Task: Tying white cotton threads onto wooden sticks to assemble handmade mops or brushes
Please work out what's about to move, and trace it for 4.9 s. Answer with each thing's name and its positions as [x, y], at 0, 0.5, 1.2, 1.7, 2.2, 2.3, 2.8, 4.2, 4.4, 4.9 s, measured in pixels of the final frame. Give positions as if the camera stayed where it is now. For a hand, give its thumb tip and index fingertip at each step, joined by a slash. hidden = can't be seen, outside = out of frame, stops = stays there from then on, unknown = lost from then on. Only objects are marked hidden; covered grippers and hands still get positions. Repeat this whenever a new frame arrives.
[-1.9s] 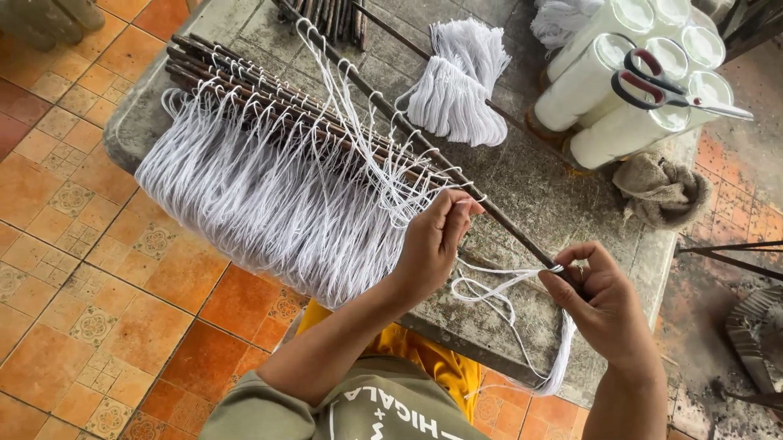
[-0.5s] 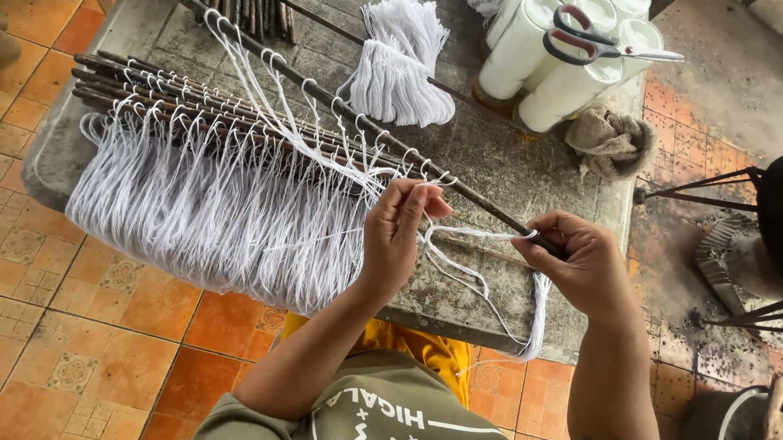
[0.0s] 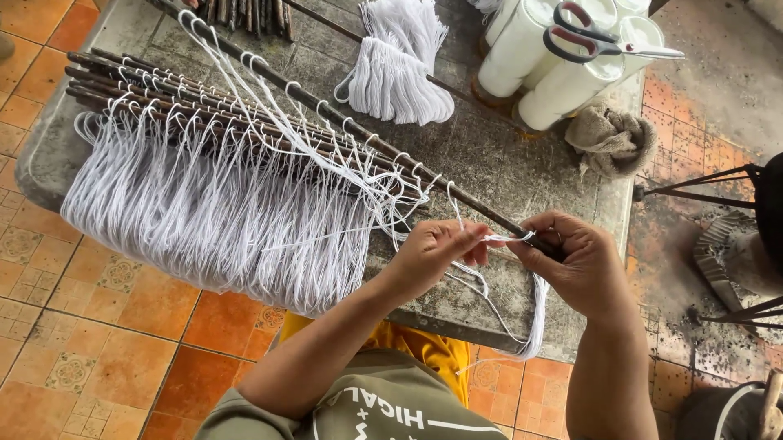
dark wooden stick with white threads tied on: [357, 130] [367, 130] [364, 141] [447, 70] [398, 113] [406, 104] [393, 128] [395, 144] [396, 145] [406, 141]
left hand: [483, 234]/[492, 252] [489, 251]/[491, 249] [439, 214]/[454, 227] [458, 306]/[449, 331] [562, 287]/[574, 196] [569, 285]/[578, 194] [516, 245]/[490, 166] [322, 174]/[264, 125] [314, 175]/[280, 130] [263, 167]/[227, 126]
right hand: [513, 251]/[517, 239] [504, 257]/[505, 236] [503, 258]/[506, 259] [640, 208]/[634, 216] [645, 206]/[632, 218] [634, 202]/[625, 218] [598, 200]/[599, 223] [580, 206]/[577, 224] [579, 206]/[576, 225] [588, 206]/[581, 222]

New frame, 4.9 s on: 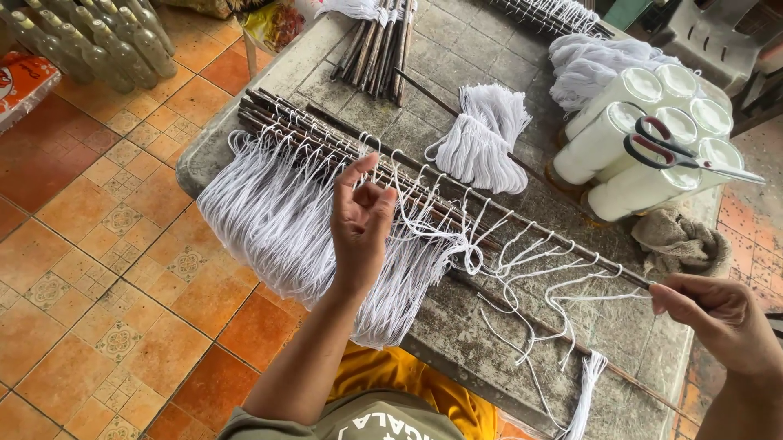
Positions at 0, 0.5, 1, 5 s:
left hand: [390, 196]/[376, 162] [361, 170]/[344, 152] [375, 188]/[374, 192] [122, 326]/[129, 271]

